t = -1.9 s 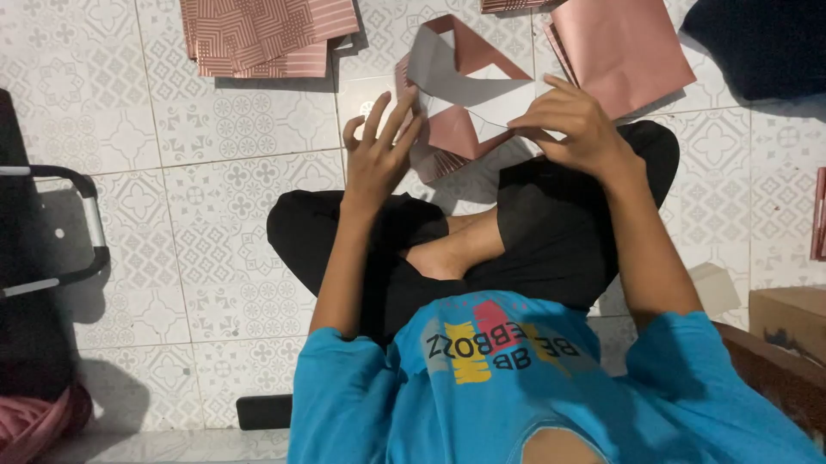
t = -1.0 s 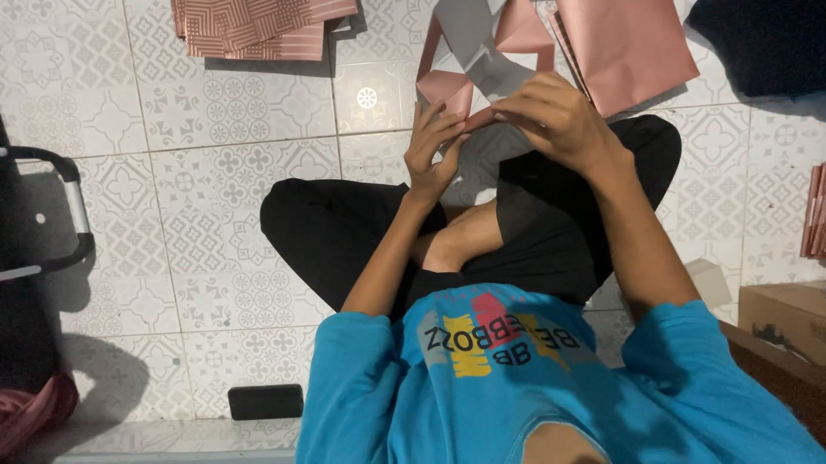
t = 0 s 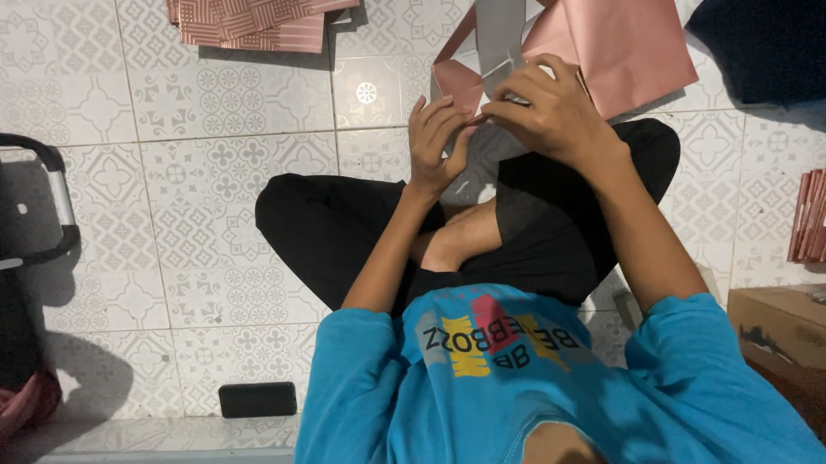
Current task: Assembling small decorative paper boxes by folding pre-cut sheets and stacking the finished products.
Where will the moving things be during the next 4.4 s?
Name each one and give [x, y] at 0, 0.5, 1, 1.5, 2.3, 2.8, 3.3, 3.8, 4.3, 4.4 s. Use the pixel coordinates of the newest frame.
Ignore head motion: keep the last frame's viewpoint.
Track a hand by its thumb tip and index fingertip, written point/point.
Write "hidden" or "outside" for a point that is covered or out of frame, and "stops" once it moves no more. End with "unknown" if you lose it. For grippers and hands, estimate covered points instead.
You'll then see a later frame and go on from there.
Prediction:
rose-gold patterned paper bag: [497, 62] [496, 61] [497, 58] [501, 58] [487, 86] [435, 115] [447, 105] [439, 117] [444, 122] [443, 123]
left hand: [470, 128]/[470, 117] [480, 126]/[477, 120] [479, 127]/[480, 127] [477, 127]/[468, 121] [473, 156]/[434, 101] [504, 140]/[477, 89] [501, 142]/[477, 95] [493, 148]/[466, 82] [495, 151]/[473, 74] [494, 152]/[477, 80]
right hand: [496, 105]/[494, 105] [492, 122]/[494, 113] [503, 119]/[501, 114] [510, 126]/[505, 121] [513, 132]/[514, 139] [483, 118]/[497, 111] [483, 123]/[483, 121] [501, 113]/[500, 106] [499, 121]/[495, 113] [499, 121]/[496, 113]

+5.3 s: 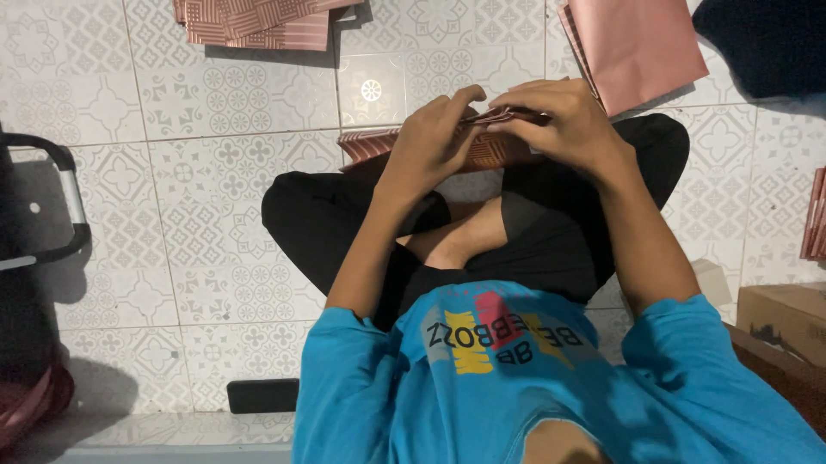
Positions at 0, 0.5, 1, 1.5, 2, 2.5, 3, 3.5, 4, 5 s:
rose-gold patterned paper bag: [452, 137] [449, 127] [463, 100] [425, 128] [424, 124] [432, 133] [426, 124] [430, 126] [427, 125] [450, 153]
left hand: [481, 129]/[481, 92] [460, 118]/[483, 85] [465, 171]/[487, 171] [438, 166]/[448, 106] [443, 154]/[453, 82] [458, 138]/[476, 83] [482, 151]/[460, 96] [466, 144]/[460, 99] [459, 141]/[461, 102] [468, 130]/[484, 89]
right hand: [504, 131]/[495, 105] [506, 116]/[497, 105] [550, 71]/[538, 52] [560, 41]/[542, 70] [483, 120]/[478, 105] [491, 78]/[491, 77] [492, 113]/[489, 103] [489, 121]/[482, 111] [477, 154]/[479, 118] [488, 131]/[488, 119]

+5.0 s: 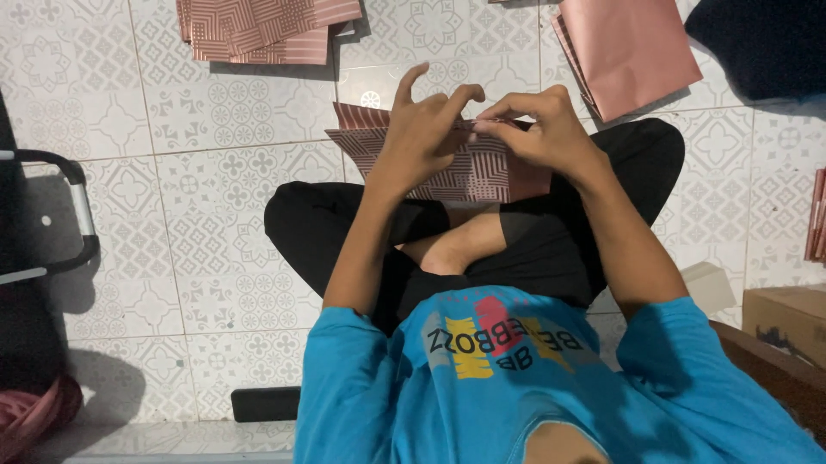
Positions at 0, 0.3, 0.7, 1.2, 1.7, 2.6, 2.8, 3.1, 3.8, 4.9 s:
rose-gold patterned paper bag: [445, 155] [446, 71] [448, 58] [445, 61] [449, 65] [454, 57] [456, 52] [460, 58] [456, 59] [454, 75]
left hand: [464, 133]/[478, 92] [434, 94]/[394, 73] [413, 104]/[391, 79] [421, 102]/[417, 90] [424, 147]/[429, 103] [430, 69]/[429, 60] [443, 89]/[439, 62] [447, 100]/[451, 74] [449, 97]/[442, 76] [443, 131]/[435, 101]
right hand: [482, 133]/[482, 121] [561, 43]/[560, 44] [525, 70]/[534, 74] [482, 100]/[484, 77] [481, 138]/[472, 93] [486, 79]/[490, 59] [481, 83]/[473, 61] [486, 79]/[474, 54] [489, 74]/[474, 43] [500, 111]/[481, 98]

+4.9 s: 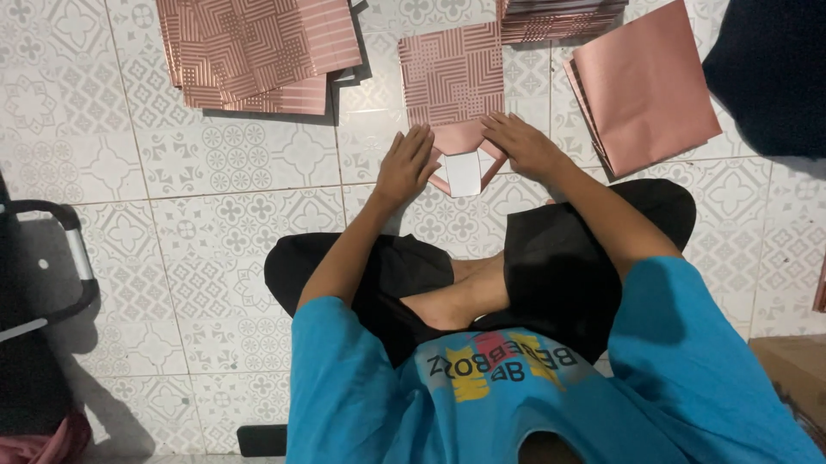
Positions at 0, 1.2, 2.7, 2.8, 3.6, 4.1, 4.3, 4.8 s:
left hand: [442, 164]/[434, 132] [434, 176]/[444, 156] [445, 170]/[438, 158] [446, 170]/[438, 156] [445, 156]/[443, 132] [455, 139]/[446, 133] stops
right hand: [503, 143]/[482, 130] [488, 162]/[478, 141] [491, 167]/[497, 152] [493, 166]/[501, 153] [487, 144]/[481, 123] [472, 129]/[468, 116] [466, 143]/[464, 120] [465, 149]/[451, 121]

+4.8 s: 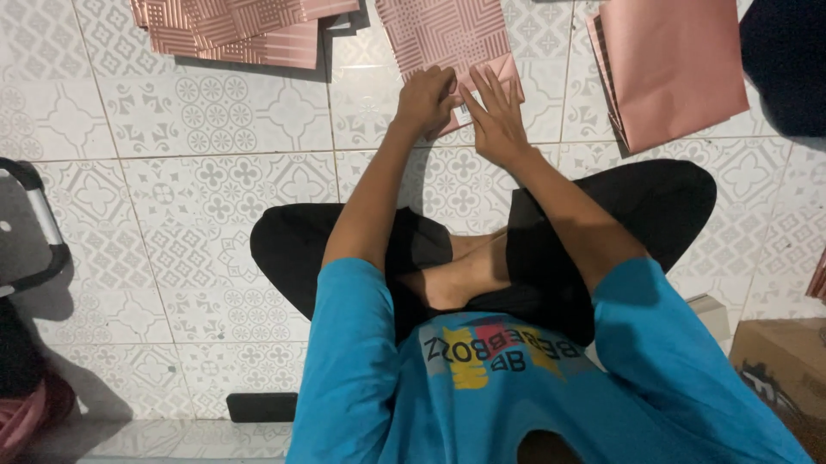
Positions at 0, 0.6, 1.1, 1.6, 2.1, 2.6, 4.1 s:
rose-gold patterned paper bag: [450, 57] [443, 48] [442, 43] [438, 33] [450, 24] [407, 88] outside
left hand: [460, 101]/[448, 90] [452, 93]/[452, 58] [453, 94]/[454, 85] [454, 94]/[470, 63] [477, 119]/[478, 94] [408, 167]/[418, 166] [438, 33]/outside
right hand: [473, 114]/[459, 82] [433, 129]/[462, 66] [513, 104]/[523, 52] [500, 86]/[508, 63] [486, 91]/[498, 80] [463, 155]/[495, 115] [473, 57]/[461, 9]

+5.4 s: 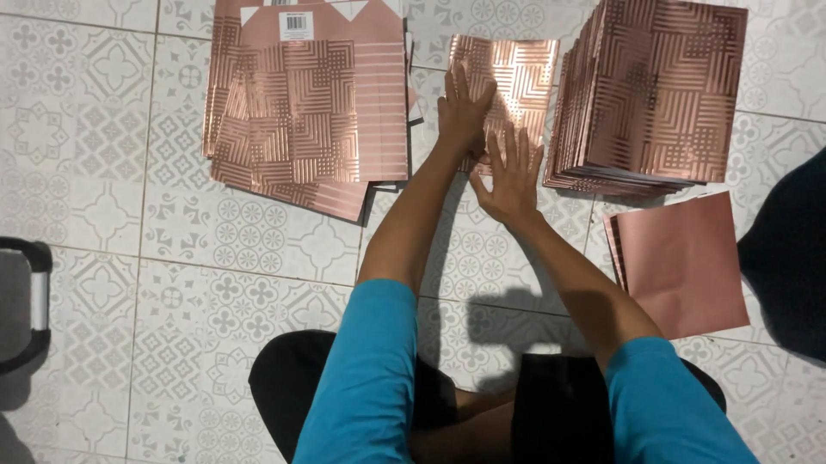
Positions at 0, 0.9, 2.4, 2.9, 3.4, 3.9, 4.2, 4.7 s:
rose-gold patterned paper bag: [503, 103] [484, 176] stops
rose-gold patterned paper bag: [325, 93] [314, 101] [480, 298] [467, 331] [442, 294] [476, 341] [469, 300] [479, 285]
left hand: [472, 149]/[491, 80] [312, 176]/[263, 160] [351, 350]/[365, 304] [377, 336]/[363, 296] [348, 335]/[321, 304] [343, 383]/[408, 333] [362, 307]/[382, 285] [407, 334]/[379, 298]
right hand: [472, 173]/[493, 131] [405, 152]/[411, 152] [529, 390]/[515, 393] [542, 408]/[514, 404] [582, 354]/[586, 317] [541, 378]/[579, 335] [557, 398]/[579, 343] [531, 342]/[566, 319]

